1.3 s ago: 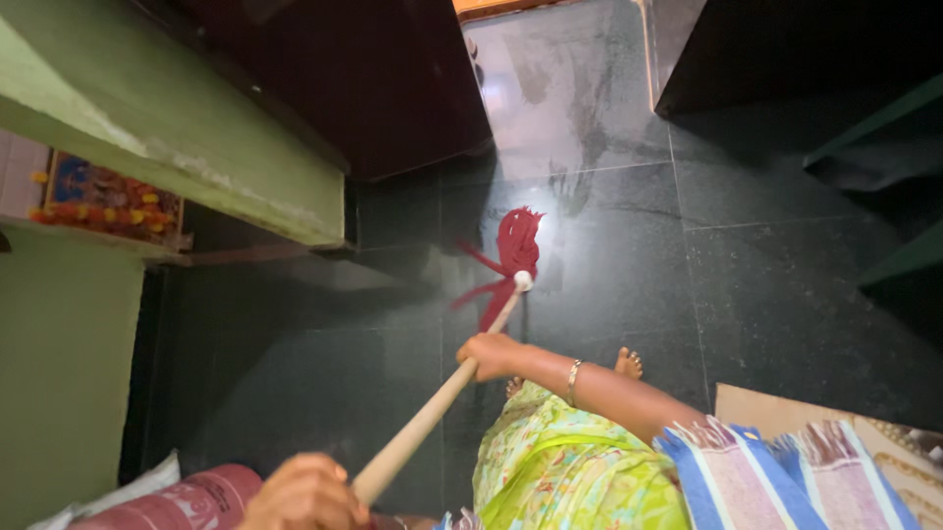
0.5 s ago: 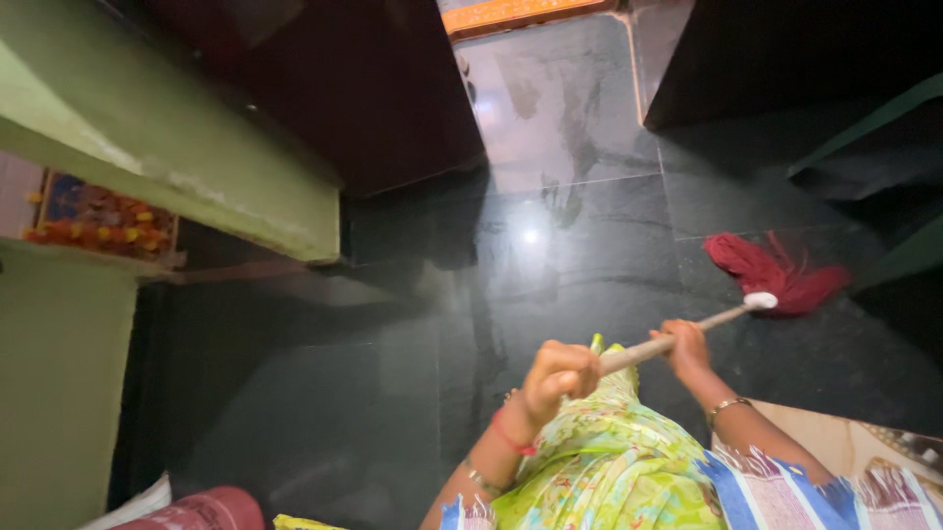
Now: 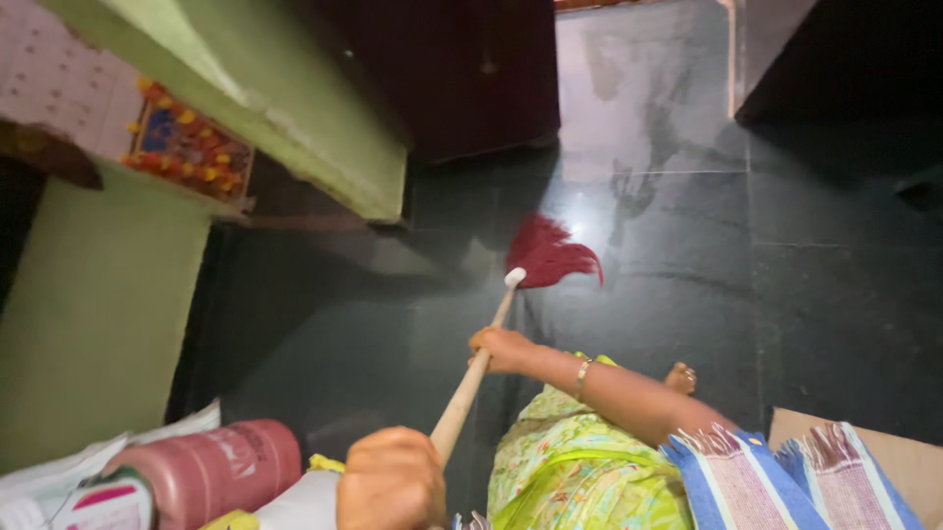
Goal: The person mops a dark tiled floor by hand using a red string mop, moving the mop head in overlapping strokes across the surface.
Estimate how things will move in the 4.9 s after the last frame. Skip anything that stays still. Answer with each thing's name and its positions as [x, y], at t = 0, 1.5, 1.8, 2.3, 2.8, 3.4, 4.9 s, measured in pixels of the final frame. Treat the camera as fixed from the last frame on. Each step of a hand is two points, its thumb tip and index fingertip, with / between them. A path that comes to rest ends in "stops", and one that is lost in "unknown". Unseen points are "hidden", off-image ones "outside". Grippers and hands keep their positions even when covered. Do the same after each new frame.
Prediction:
red string mop with long handle: [494, 327] [519, 458] [352, 509] outside outside outside outside
left hand: outside/[414, 517] outside outside outside outside outside outside
right hand: [471, 363]/[481, 355] [515, 425]/[529, 429] [381, 501]/[391, 487] [459, 493]/[450, 482] [625, 490]/[647, 495] outside outside

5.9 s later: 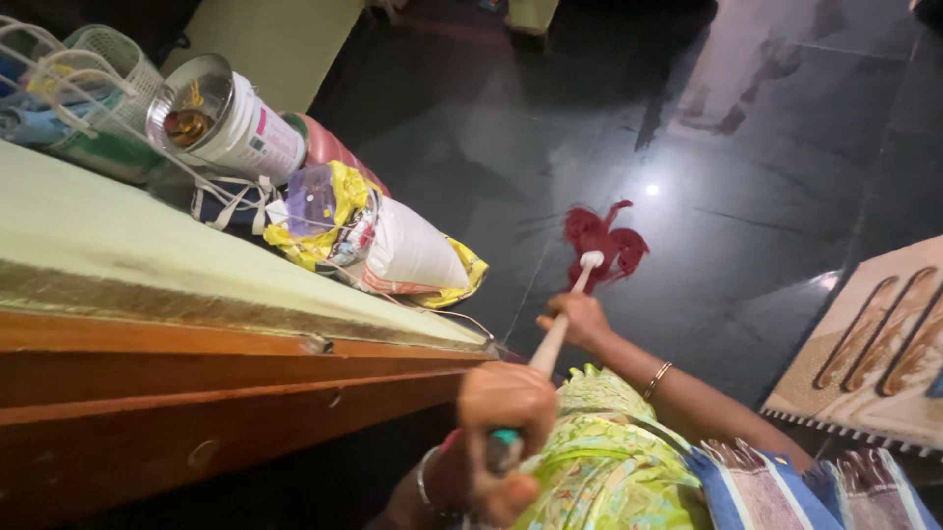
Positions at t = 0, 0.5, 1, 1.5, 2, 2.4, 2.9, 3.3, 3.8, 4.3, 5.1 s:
red string mop with long handle: [573, 296] [514, 343] [555, 202] [578, 175] [524, 147] [468, 102] [408, 80] [401, 67] [415, 7] [415, 10] outside
left hand: [542, 486]/[518, 449] [501, 449]/[458, 438] [614, 267]/[596, 278] [731, 174]/[704, 194] [634, 125]/[623, 144] [564, 70]/[547, 90] [486, 38]/[474, 54] [461, 29]/[452, 48] outside outside outside
right hand: [541, 324]/[554, 317] [501, 352]/[510, 350] [551, 254]/[553, 232] [576, 213]/[593, 214] [520, 186]/[532, 180] [469, 130]/[481, 126] [421, 130]/[441, 128] [411, 106]/[422, 105] [425, 60]/[435, 56] [426, 62]/[433, 61] [411, 11]/[423, 12]

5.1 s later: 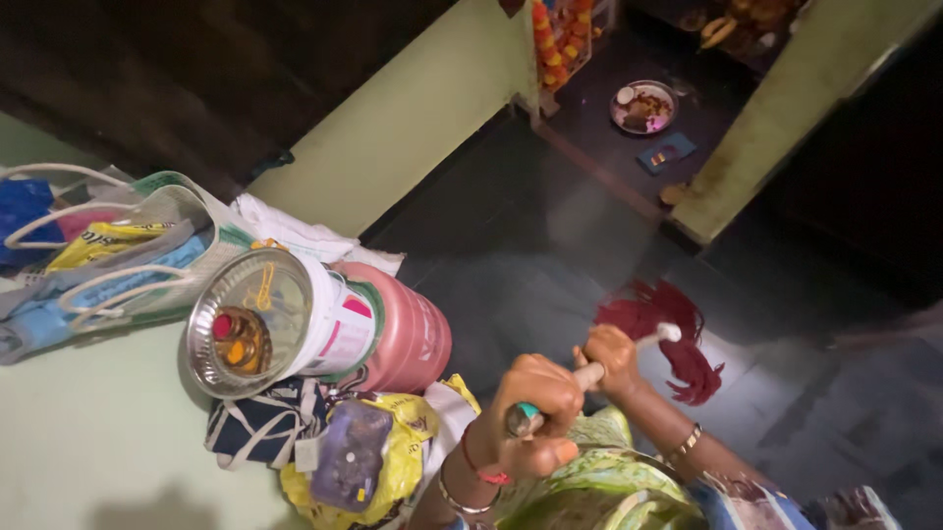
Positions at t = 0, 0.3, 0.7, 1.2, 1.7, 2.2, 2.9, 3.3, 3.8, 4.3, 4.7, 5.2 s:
red string mop with long handle: [619, 358] [581, 282] [565, 282] [665, 361] [787, 466] [596, 317] [452, 329] [559, 374] [763, 512] outside outside outside
left hand: [562, 448]/[535, 425] [537, 388]/[516, 382] [547, 368]/[539, 378] [545, 399]/[545, 421] [714, 422]/[701, 442] [560, 475]/[537, 451] [477, 424]/[469, 435] [587, 512]/[578, 527] outside outside outside outside
right hand: [576, 348]/[592, 359] [545, 301]/[558, 306] [544, 311]/[551, 311] [607, 374]/[607, 364] [721, 436]/[725, 437] [554, 323]/[574, 335] [444, 368]/[458, 355] [529, 404]/[539, 395] [671, 497]/[692, 490] outside outside outside

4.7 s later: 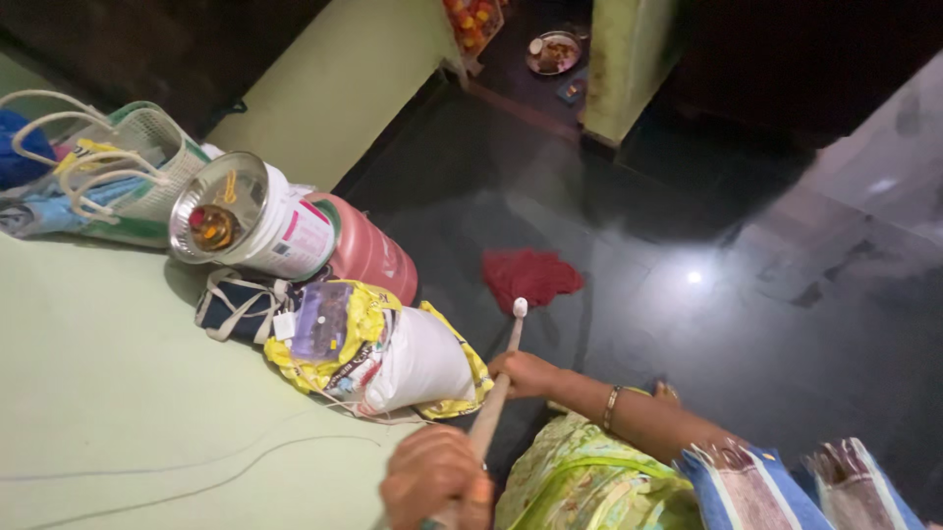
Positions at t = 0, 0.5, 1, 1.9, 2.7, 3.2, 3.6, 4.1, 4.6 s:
red string mop with long handle: [511, 352] [648, 360] [836, 388] [592, 504] outside [918, 516] [696, 482] [795, 464] outside
left hand: [486, 469]/[467, 482] [592, 454]/[590, 470] [804, 461]/[792, 468] outside outside outside outside outside outside
right hand: [495, 396]/[495, 382] [590, 370]/[599, 365] [751, 374]/[769, 376] outside/[546, 526] [834, 475]/[849, 475] [770, 457]/[783, 463] [603, 484]/[607, 474] [675, 457]/[672, 447] [927, 494]/[942, 506]

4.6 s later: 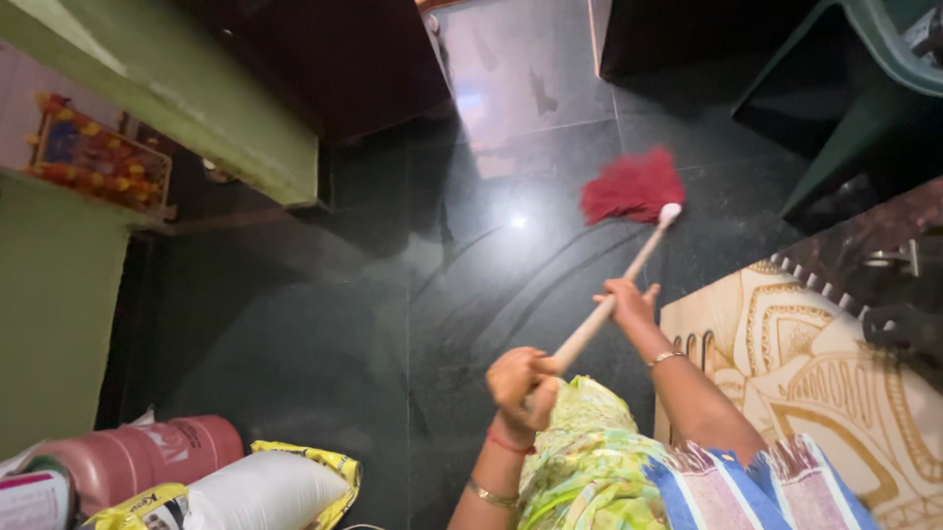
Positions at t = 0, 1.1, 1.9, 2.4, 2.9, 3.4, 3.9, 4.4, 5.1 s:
red string mop with long handle: [625, 283] [320, 468] [469, 302] [558, 263] [416, 173] [298, 222] [370, 244] [486, 157] [606, 158]
left hand: [548, 377]/[543, 381] outside [331, 425]/[340, 433] [455, 294]/[459, 300] [286, 264]/[289, 274] [262, 312]/[258, 319] [253, 387]/[260, 382] [383, 228]/[388, 227] [512, 178]/[499, 198]
right hand: [594, 299]/[607, 300] [340, 509]/[331, 494] [457, 322]/[472, 319] [551, 261]/[563, 271] [435, 207]/[444, 214] [323, 280]/[335, 267] [369, 289]/[362, 285] [479, 217]/[483, 210] [587, 197]/[594, 201]

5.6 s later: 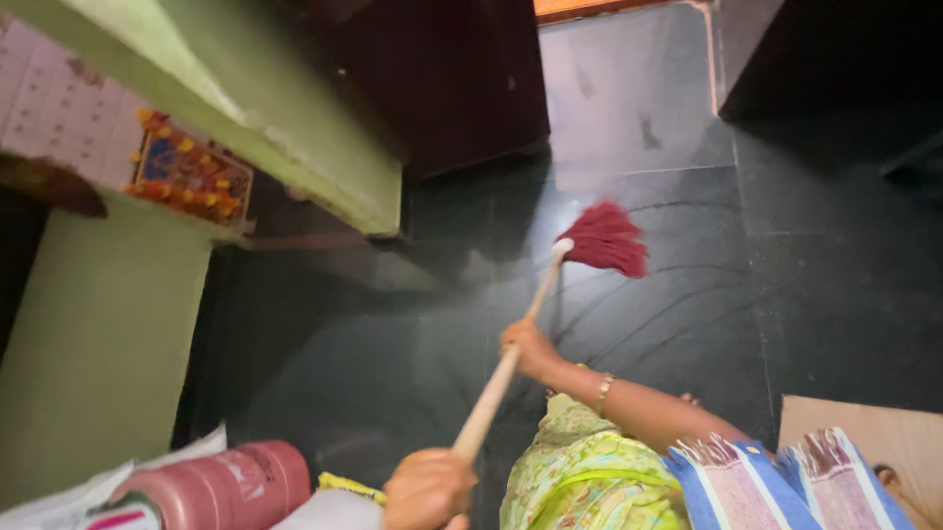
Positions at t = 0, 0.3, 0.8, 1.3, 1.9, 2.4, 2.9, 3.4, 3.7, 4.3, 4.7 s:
red string mop with long handle: [530, 318] [491, 376] [675, 426] [684, 494] outside outside outside outside outside outside outside
left hand: [468, 507]/[447, 506] outside outside outside outside outside outside outside outside outside outside
right hand: [504, 355]/[511, 351] [480, 411]/[473, 404] [633, 415]/[636, 409] [633, 450]/[650, 453] outside outside outside outside outside outside outside

